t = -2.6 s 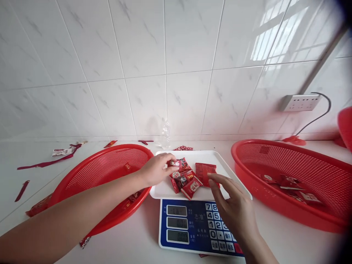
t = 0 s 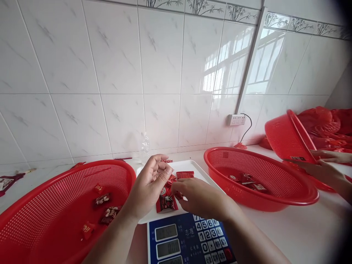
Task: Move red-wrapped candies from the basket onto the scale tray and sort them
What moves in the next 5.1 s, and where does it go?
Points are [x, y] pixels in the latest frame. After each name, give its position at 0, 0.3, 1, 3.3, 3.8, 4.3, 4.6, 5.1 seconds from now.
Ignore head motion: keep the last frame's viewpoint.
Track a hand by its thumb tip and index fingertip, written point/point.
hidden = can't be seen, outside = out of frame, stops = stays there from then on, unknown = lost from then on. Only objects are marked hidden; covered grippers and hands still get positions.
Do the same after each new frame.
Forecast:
red candy bar with cream label: [178, 193] [180, 174] [182, 167] [182, 177] [178, 172] [183, 178] [154, 151] [147, 148]
left hand: [170, 166]/[169, 160] [171, 167]/[172, 162] [176, 168]/[181, 171] [180, 175]/[200, 181] [171, 164]/[185, 174] [178, 169]/[187, 193] [153, 154]/[163, 159] [146, 151]/[150, 152]
right hand: [184, 197]/[176, 200] [190, 175]/[181, 177] [182, 165]/[180, 176] unknown

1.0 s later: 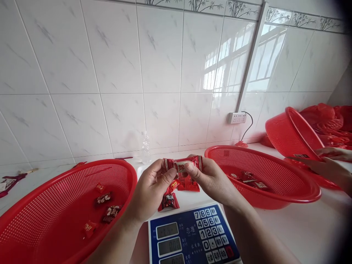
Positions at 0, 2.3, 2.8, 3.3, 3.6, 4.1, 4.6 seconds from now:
red candy bar with cream label: [183, 166] [182, 176] [178, 170] [184, 176] [154, 150] [148, 147] [159, 157]
red candy with black and white label: [169, 201] [169, 201] [169, 201] [169, 201] [169, 201] [168, 198] [181, 155]
left hand: [176, 166]/[181, 169] [180, 173]/[200, 179] [171, 162]/[186, 172] [178, 168]/[187, 191] [153, 152]/[163, 157] [146, 150]/[150, 150] [166, 160]/[162, 158]

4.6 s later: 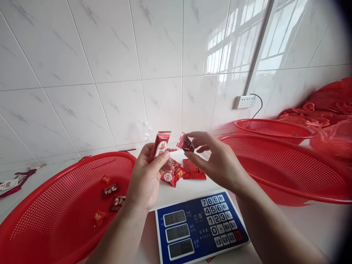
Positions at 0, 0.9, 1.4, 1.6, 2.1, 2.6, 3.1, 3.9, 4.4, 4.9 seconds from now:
red candy bar with cream label: [161, 146] [158, 148] [161, 145] [163, 144] [134, 138] [111, 138] [102, 139] [115, 138] [117, 137] [121, 138]
red candy with black and white label: [186, 143] [176, 158] [176, 154] [174, 155] [141, 152] [86, 166] hidden [77, 171] [85, 169] [85, 174]
flat square red packet: [194, 170] [194, 170] [194, 170] [194, 170] [191, 169] [225, 148] hidden hidden hidden hidden
red candy with black character: [172, 163] [172, 163] [172, 163] [172, 163] [172, 163] [172, 163] [172, 163] [172, 163] [170, 165] [230, 146]
small red candy with gold print: [179, 172] [179, 172] [179, 172] [179, 172] [179, 172] [179, 172] [176, 176] [215, 153] hidden hidden
left hand: [170, 149]/[165, 147] [166, 144]/[173, 152] [176, 151]/[178, 151] [177, 151]/[179, 154] [153, 144]/[155, 146] [131, 144]/[137, 145] [119, 147]/[129, 148] [128, 144]/[138, 147] [132, 144]/[140, 145] [136, 146]/[144, 146]
right hand: [187, 153]/[184, 139] [177, 163]/[187, 175] [180, 162]/[190, 174] [180, 160]/[184, 170] [190, 168]/[190, 158] [228, 148]/[220, 145] [177, 184]/[170, 176] [207, 156]/[206, 149] [163, 168]/[163, 161] [224, 149]/[224, 142]

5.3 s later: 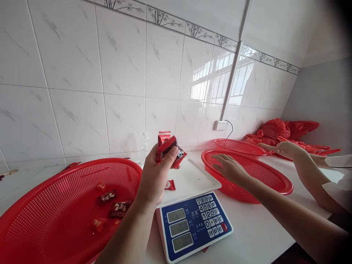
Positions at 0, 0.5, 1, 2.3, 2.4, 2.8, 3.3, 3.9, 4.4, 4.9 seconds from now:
red candy bar with cream label: [164, 140] [167, 140] [168, 141] [181, 167] [180, 174] [185, 194] [186, 200] [190, 198] [191, 194] [187, 195]
red candy with black and white label: [173, 151] [176, 152] [179, 154] [196, 171] [194, 172] [189, 177] [186, 186] stops
red candy with round white logo: [169, 185] [167, 184] [221, 162] [244, 183] stops
left hand: [176, 145]/[176, 147] [180, 146]/[178, 148] [180, 145]/[180, 149] [177, 160]/[184, 167] [177, 169]/[179, 171] [184, 201]/[182, 190] [189, 209]/[187, 195] [189, 206]/[186, 193] [193, 211]/[185, 186] [183, 206]/[183, 193]
right hand: [211, 164]/[208, 158] [170, 185]/[164, 186] [221, 162]/[217, 164] [197, 172]/[196, 184] [194, 174]/[199, 185] [190, 180]/[196, 189] [187, 181]/[193, 190] [195, 202]/[190, 199] [198, 195]/[194, 196] [195, 199]/[189, 192]

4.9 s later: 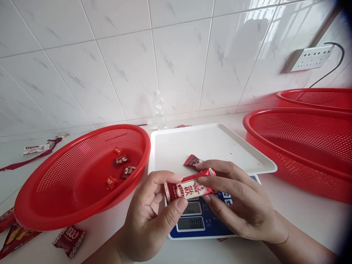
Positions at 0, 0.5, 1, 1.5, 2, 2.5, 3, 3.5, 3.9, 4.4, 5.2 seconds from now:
red candy bar with cream label: [190, 188] [200, 194] [201, 208] [200, 216] [199, 209] [207, 151] [200, 148] stops
left hand: [182, 201]/[182, 183] [191, 207]/[190, 188] [196, 212]/[202, 200] [197, 216]/[200, 210] [197, 210]/[197, 205] [176, 184]/[177, 166] [177, 186]/[177, 169] [178, 190]/[178, 173] [181, 191]/[189, 178] [194, 203]/[194, 187] [51, 233]/[69, 243]
right hand: [209, 190]/[197, 183] [213, 200]/[203, 187] [208, 217]/[198, 203] [212, 227]/[205, 217] [205, 230]/[193, 201] [210, 150]/[207, 143] [191, 176]/[189, 161] [191, 186]/[189, 160] [196, 182]/[184, 169] [202, 172]/[191, 156] [196, 176]/[189, 155]

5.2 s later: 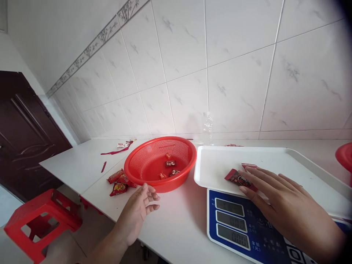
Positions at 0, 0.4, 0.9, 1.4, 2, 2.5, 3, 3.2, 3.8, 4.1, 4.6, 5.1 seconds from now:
red perforated plastic basket: [161, 163] [161, 160] [157, 133] [191, 121] [201, 105] [195, 98] [148, 128] [150, 151] [151, 157] stops
gold and pink wrapped candy: hidden hidden hidden hidden [229, 166] [229, 166] [229, 166] [229, 166] [229, 166] [231, 166] [234, 164] [234, 201]
dark maroon candy with white lettering: [171, 164] [171, 164] [166, 138] [191, 138] [195, 122] [208, 166] stops
dark red patterned candy: [174, 172] [172, 165] [167, 152] [190, 146] hidden hidden hidden hidden hidden hidden hidden [232, 161]
small orange-red candy: [168, 156] [168, 156] [170, 130] [202, 134] [235, 156] stops
small orange-red candy: [163, 175] [163, 175] [153, 148] [178, 150] [211, 174] stops
small red candy with yellow lettering: hidden hidden [160, 157] [189, 153] [224, 180] stops
left hand: [148, 182]/[151, 193] [144, 174]/[144, 179] [145, 157]/[141, 157] [175, 157]/[179, 153] [183, 164]/[188, 156] [182, 163]/[184, 160] [149, 157]/[146, 157] [140, 162]/[138, 166] [186, 184]/[186, 188] [235, 171]/[242, 172] [225, 164]/[219, 167] [237, 198]/[238, 209]
right hand: [243, 189]/[237, 170] [241, 188]/[236, 172] [239, 186]/[234, 171] [244, 181]/[237, 169] [245, 181]/[237, 168] [247, 181]/[236, 168] [244, 183]/[236, 168] [245, 183]/[236, 169] [252, 181]/[243, 178] [248, 180]/[243, 180] [252, 180]/[244, 173] [235, 196]/[238, 212]

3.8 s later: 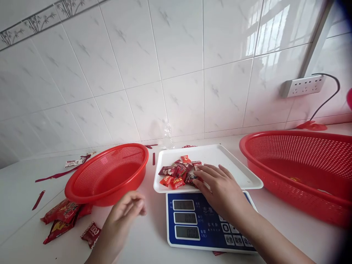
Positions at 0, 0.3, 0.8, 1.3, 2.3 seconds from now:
gold and pink wrapped candy: [179, 169] [180, 169] [182, 167] [182, 203] [176, 202]
left hand: [142, 198]/[143, 202] [184, 173]/[190, 171] [175, 169]/[171, 172] [182, 199]/[185, 209] [173, 200]/[176, 213]
right hand: [196, 178]/[191, 176] [194, 178]/[191, 179] [193, 178]/[189, 173] [180, 199]/[185, 212] [181, 200]/[187, 210]

